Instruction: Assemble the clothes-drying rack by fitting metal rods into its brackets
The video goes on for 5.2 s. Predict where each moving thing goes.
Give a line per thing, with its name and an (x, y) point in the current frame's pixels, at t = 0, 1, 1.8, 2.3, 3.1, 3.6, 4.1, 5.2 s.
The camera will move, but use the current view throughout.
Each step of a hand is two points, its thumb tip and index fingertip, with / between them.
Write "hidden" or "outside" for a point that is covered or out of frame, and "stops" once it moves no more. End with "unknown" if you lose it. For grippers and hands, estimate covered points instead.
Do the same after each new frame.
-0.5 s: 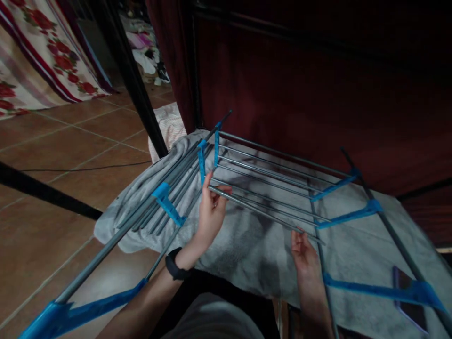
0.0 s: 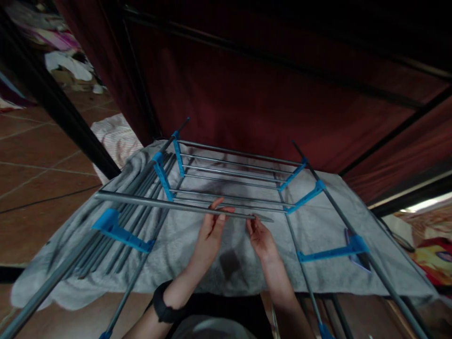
gray metal rod: (198, 209) (236, 220) (226, 220) (226, 216) (220, 206) (236, 204) (240, 194) (243, 191)
left hand: (222, 211)/(220, 199) (251, 217)/(263, 209) (245, 218)/(257, 210) (242, 215)/(251, 210) (244, 205)/(251, 204) (249, 201)/(250, 201) (247, 197)/(249, 198) (248, 194)/(252, 193)
right hand: (253, 219)/(257, 217) (294, 214)/(295, 211) (287, 197)/(290, 205) (289, 196)/(293, 203) (291, 200)/(294, 204) (295, 206)/(298, 207) (289, 203)/(294, 202) (270, 199)/(266, 192)

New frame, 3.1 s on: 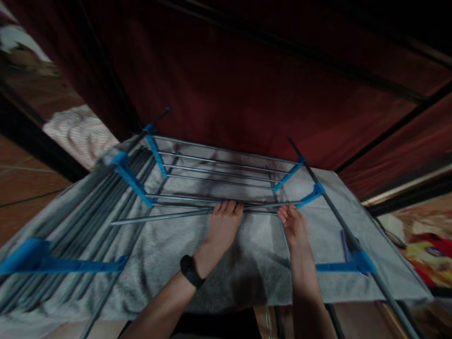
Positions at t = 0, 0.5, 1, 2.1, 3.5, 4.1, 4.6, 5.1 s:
gray metal rod: (208, 213) (222, 210) (227, 198) (230, 195) (227, 195) (227, 195) (227, 196) (223, 193)
left hand: (236, 211)/(244, 210) (241, 207)/(243, 206) (239, 202)/(242, 202) (240, 198)/(245, 197) (145, 184)/(143, 179) (148, 186)/(143, 178) (149, 186)/(145, 179) (149, 182)/(145, 184)
right hand: (288, 205)/(292, 208) (293, 211)/(296, 211) (287, 207)/(291, 205) (266, 203)/(261, 195) (192, 195)/(179, 189) (189, 195)/(179, 191) (186, 193)/(179, 191) (238, 197)/(236, 193)

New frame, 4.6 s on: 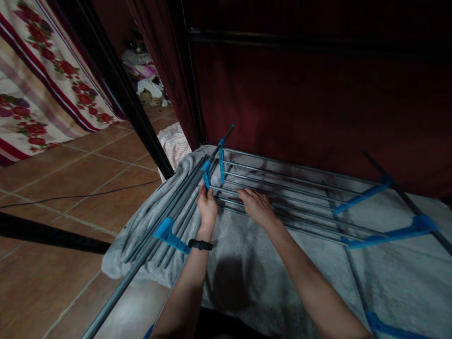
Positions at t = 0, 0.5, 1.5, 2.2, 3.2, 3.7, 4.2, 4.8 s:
gray metal rod: hidden hidden hidden hidden hidden hidden (259, 246) (269, 280)
left hand: (213, 187)/(210, 180) (213, 184)/(209, 185) (236, 201)/(233, 197) outside/(19, 284) unknown
right hand: (241, 198)/(234, 195) (291, 210)/(288, 205) (306, 216)/(298, 208) (289, 268)/(281, 260) (288, 268)/(278, 257) (287, 268)/(278, 258) (302, 264)/(299, 260) (325, 267)/(329, 267)

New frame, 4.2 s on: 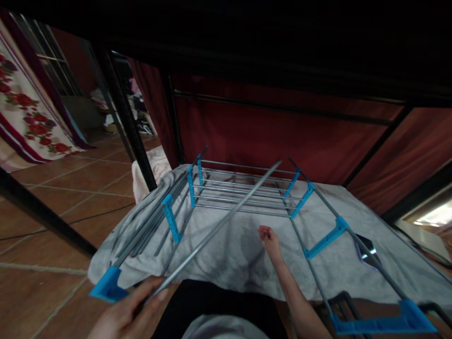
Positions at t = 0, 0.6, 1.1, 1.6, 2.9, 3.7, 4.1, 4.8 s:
gray metal rod: (230, 215) (242, 249) (243, 236) (248, 232) (250, 234) (245, 233) (245, 232) (236, 229)
left hand: (159, 296)/(165, 286) (202, 263)/(209, 263) (206, 240)/(211, 238) (210, 234)/(208, 234) (209, 229)/(206, 227) (209, 231)/(204, 229) (219, 226)/(215, 226) (203, 229)/(201, 224)
right hand: (262, 230)/(261, 230) (278, 231)/(281, 231) (279, 235)/(283, 236) (280, 236)/(282, 237) (288, 236)/(290, 241) (285, 238)/(287, 241) (284, 237)/(285, 237) (289, 235)/(292, 236)

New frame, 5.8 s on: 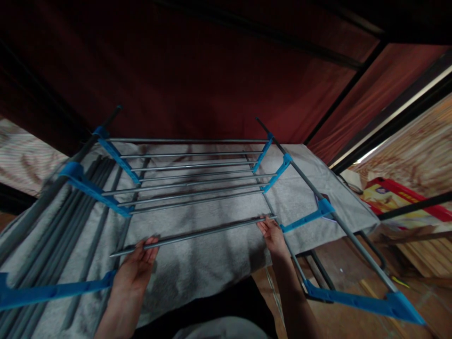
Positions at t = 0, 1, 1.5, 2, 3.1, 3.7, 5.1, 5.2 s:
gray metal rod: (203, 233) (210, 234) (218, 234) (220, 232) (195, 236) (185, 235) (194, 221) (189, 207)
left hand: (147, 247)/(143, 242) (159, 249)/(157, 244) (148, 248)/(141, 249) (146, 245)/(143, 248) (180, 236)/(172, 242) (190, 234)/(181, 237) (218, 231)/(214, 227) (223, 234)/(218, 223)

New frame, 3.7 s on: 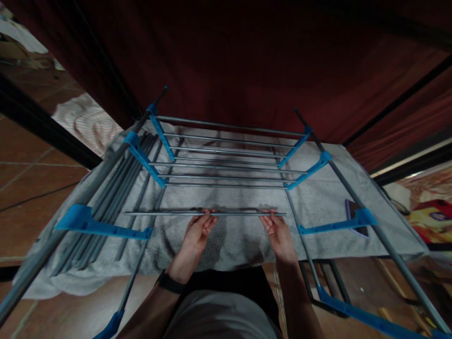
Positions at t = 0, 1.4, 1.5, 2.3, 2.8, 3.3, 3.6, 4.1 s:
gray metal rod: (208, 213) (221, 201) (219, 187) (245, 207) (226, 211) (223, 212) (224, 211) (233, 211)
left hand: (212, 213)/(204, 213) (242, 214)/(238, 211) (248, 218)/(243, 208) (232, 219)/(234, 210) (215, 216)/(228, 212) (207, 214)/(213, 214) (197, 213)/(203, 212) (177, 212)/(182, 205)

